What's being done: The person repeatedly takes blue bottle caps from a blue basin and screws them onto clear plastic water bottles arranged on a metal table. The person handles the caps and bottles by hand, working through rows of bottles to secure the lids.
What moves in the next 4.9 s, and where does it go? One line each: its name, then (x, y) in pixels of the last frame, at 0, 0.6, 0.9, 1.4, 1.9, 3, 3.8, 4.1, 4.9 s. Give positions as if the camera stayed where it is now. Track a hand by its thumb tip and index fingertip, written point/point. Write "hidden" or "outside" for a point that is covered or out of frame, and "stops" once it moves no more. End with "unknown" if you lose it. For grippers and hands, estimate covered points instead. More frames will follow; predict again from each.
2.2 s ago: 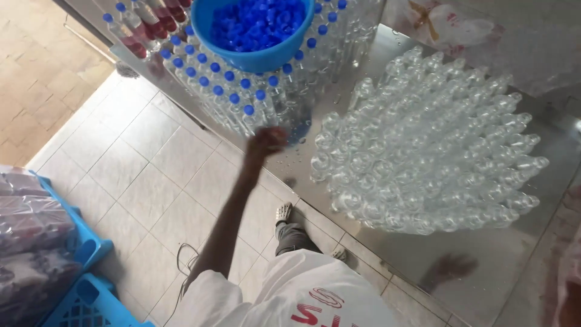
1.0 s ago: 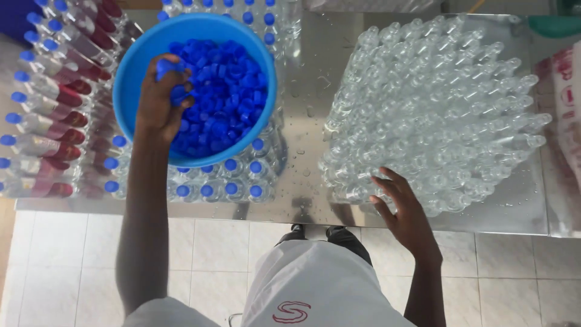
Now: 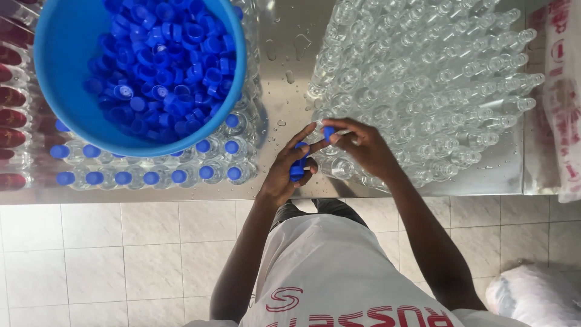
handful of blue caps: (299, 165) (293, 171) (290, 167) (297, 167) (305, 170) (308, 175) (299, 175) (305, 179) (301, 175)
blue bottle cap: (329, 134) (326, 118) stops
blue bottle cap: hidden hidden hidden (305, 153) (331, 141) stops
blue bottle cap: hidden hidden hidden hidden hidden (320, 156) (348, 168) stops
blue bottle cap: hidden hidden hidden hidden hidden hidden hidden (317, 168) (361, 145)
left hand: (308, 148)/(316, 128) (297, 151)/(305, 149) (290, 147)/(304, 144) (296, 150)/(311, 151) (309, 147)/(319, 144) (315, 151)/(325, 153) (303, 164)/(319, 154) (315, 168)/(322, 159) (306, 152)/(316, 160)
right hand: (330, 141)/(325, 122) (331, 123)/(319, 112) (322, 125)/(320, 114) (320, 122)/(319, 112) (331, 152)/(328, 135) (327, 166)/(323, 144) (348, 167)/(346, 162) (348, 167)/(349, 163) (361, 155)/(356, 137)

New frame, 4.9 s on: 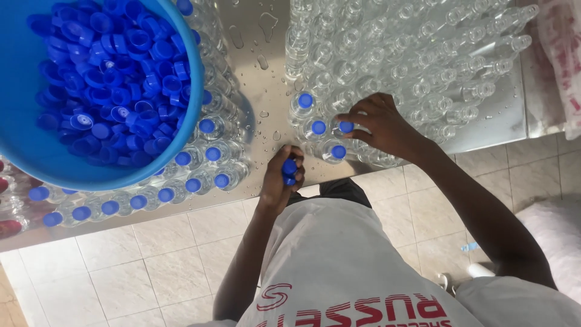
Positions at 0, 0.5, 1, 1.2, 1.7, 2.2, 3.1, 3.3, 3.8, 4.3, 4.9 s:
handful of blue caps: (289, 172) (303, 167) (323, 162) (314, 157) (272, 162) (290, 136) (270, 139) (270, 137) hidden hidden hidden
blue bottle cap: hidden hidden (339, 150) (330, 141) (324, 80) stops
blue bottle cap: hidden hidden hidden hidden hidden (293, 125) (299, 29) (298, 27) (298, 34) stops
blue bottle cap: hidden hidden hidden hidden hidden hidden hidden hidden (288, 124) (305, 112) (322, 51)
left hand: (288, 147)/(301, 153) (298, 158)/(304, 145) (334, 145)/(337, 141) (324, 139)/(326, 132) (267, 151)/(275, 133) (288, 122)/(288, 121) (275, 139)/(267, 118) (276, 135)/(264, 114) (293, 127)/(282, 110) (313, 120)/(287, 88) (239, 138)/(231, 116)
right hand: (348, 137)/(339, 119) (344, 127)/(342, 121) (348, 145)/(339, 122) (332, 152)/(322, 132) (322, 90)/(316, 76) (321, 79)/(317, 72) (305, 38)/(293, 26) (298, 33)/(293, 27) (292, 34)/(289, 31) (316, 118)/(290, 95) (326, 62)/(320, 47)

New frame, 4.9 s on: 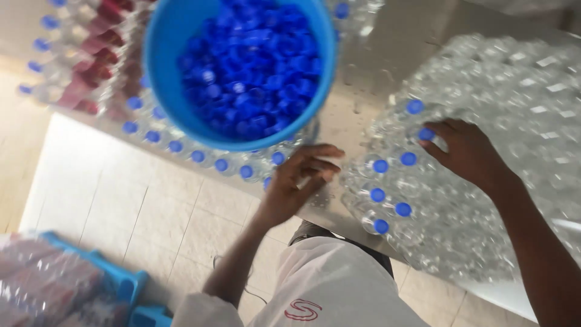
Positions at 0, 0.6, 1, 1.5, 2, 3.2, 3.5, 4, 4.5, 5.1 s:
handful of blue caps: hidden hidden hidden (226, 11) (244, 37) (268, 211) (260, 221) (290, 232) (350, 205) (369, 209)
blue bottle cap: hidden hidden hidden hidden (305, 142) (305, 142) (359, 126) (389, 154) (428, 190) (427, 190)
left hand: (328, 172)/(333, 150) (276, 54)/outside (276, 70)/(280, 43) (241, 15)/(241, 7) (231, 25)/(228, 12) (257, 205)/(257, 199) (254, 213)/(255, 207) (288, 221)/(288, 216) (351, 191)/(351, 187) (369, 193)/(369, 188)
right hand: (423, 145)/(424, 130) (425, 131)/(422, 130) (426, 131)/(423, 132) (425, 132)/(423, 127) (357, 93)/(352, 76) (330, 144)/(341, 122) (344, 124)/(344, 126) (356, 112)/(357, 112) (423, 188)/(420, 182) (422, 186)/(420, 180)

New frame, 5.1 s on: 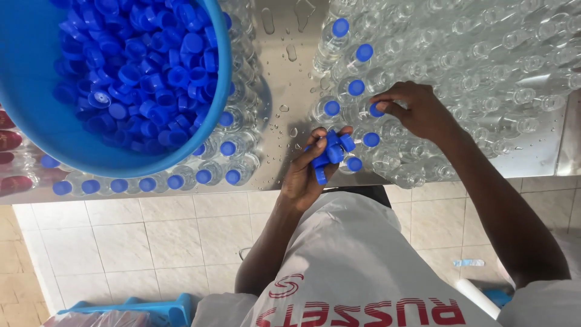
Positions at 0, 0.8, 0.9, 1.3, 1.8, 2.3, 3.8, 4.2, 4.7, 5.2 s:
handful of blue caps: (330, 154) (332, 153) (328, 147) (285, 161) (286, 160) (296, 161) (361, 187) (340, 170) (338, 165) (366, 174)
blue bottle cap: hidden (392, 90) (389, 76) stops
blue bottle cap: hidden hidden hidden hidden hidden hidden (384, 182) (400, 128) (398, 128) (403, 127)
left hand: (323, 139)/(322, 133) (328, 135)/(330, 129) (321, 130)/(321, 124) (274, 148)/(274, 144) (276, 147)/(278, 142) (286, 148)/(290, 142) (376, 164)/(391, 161) (346, 146)/(360, 145) (345, 146)/(362, 141) (388, 150)/(398, 157)
right hand: (376, 105)/(373, 100) (393, 94)/(386, 77) (392, 77)/(385, 66) (386, 67)/(381, 66) unknown

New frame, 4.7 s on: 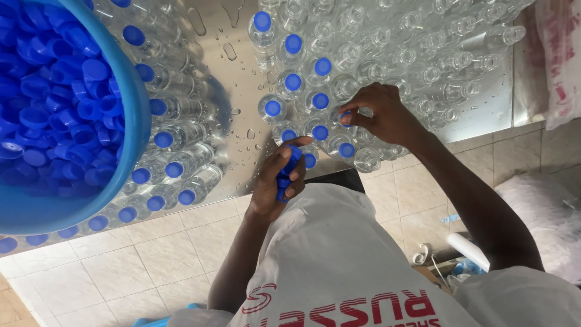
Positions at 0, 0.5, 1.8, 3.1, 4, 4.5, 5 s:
handful of blue caps: (288, 170) (318, 173) (307, 163) (267, 173) (276, 157) (246, 163) (254, 151)
blue bottle cap: hidden (339, 146) (348, 84) stops
blue bottle cap: hidden hidden (321, 134) (324, 28) stops
blue bottle cap: hidden hidden hidden hidden (291, 79) outside outside
left hand: (289, 150)/(308, 140) (334, 146)/(347, 150) (307, 130)/(321, 129) (267, 144)/(267, 156) (281, 134)/(286, 121) (234, 148)/(236, 144) (234, 127)/(258, 114)
right hand: (341, 122)/(342, 113) (338, 160)/(332, 136) (330, 136)/(323, 101) (323, 30)/(319, 23) (304, 93)/(292, 76) (284, 4)/outside (286, 6)/outside

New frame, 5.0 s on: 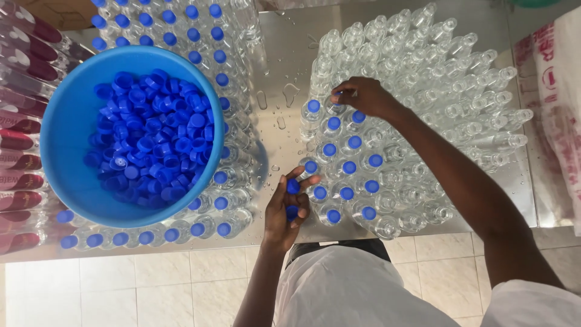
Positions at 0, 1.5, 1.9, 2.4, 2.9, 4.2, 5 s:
handful of blue caps: hidden hidden hidden hidden hidden (124, 148) (280, 207)
blue bottle cap: hidden (292, 170) (295, 156) (324, 58) (325, 59) (320, 69) hidden
left hand: (281, 177)/(301, 171) (296, 170)/(285, 152) (301, 158)/(289, 139) (242, 216)/(254, 208) (132, 171)/(137, 173) (119, 130)/(131, 116) (276, 191)/(284, 179)
right hand: (333, 101)/(335, 93) (339, 76)/(338, 66) (298, 164)/(293, 148) (325, 68)/(321, 54) (319, 57)/(321, 54) (345, 134)/(338, 116) (286, 211)/(285, 194)

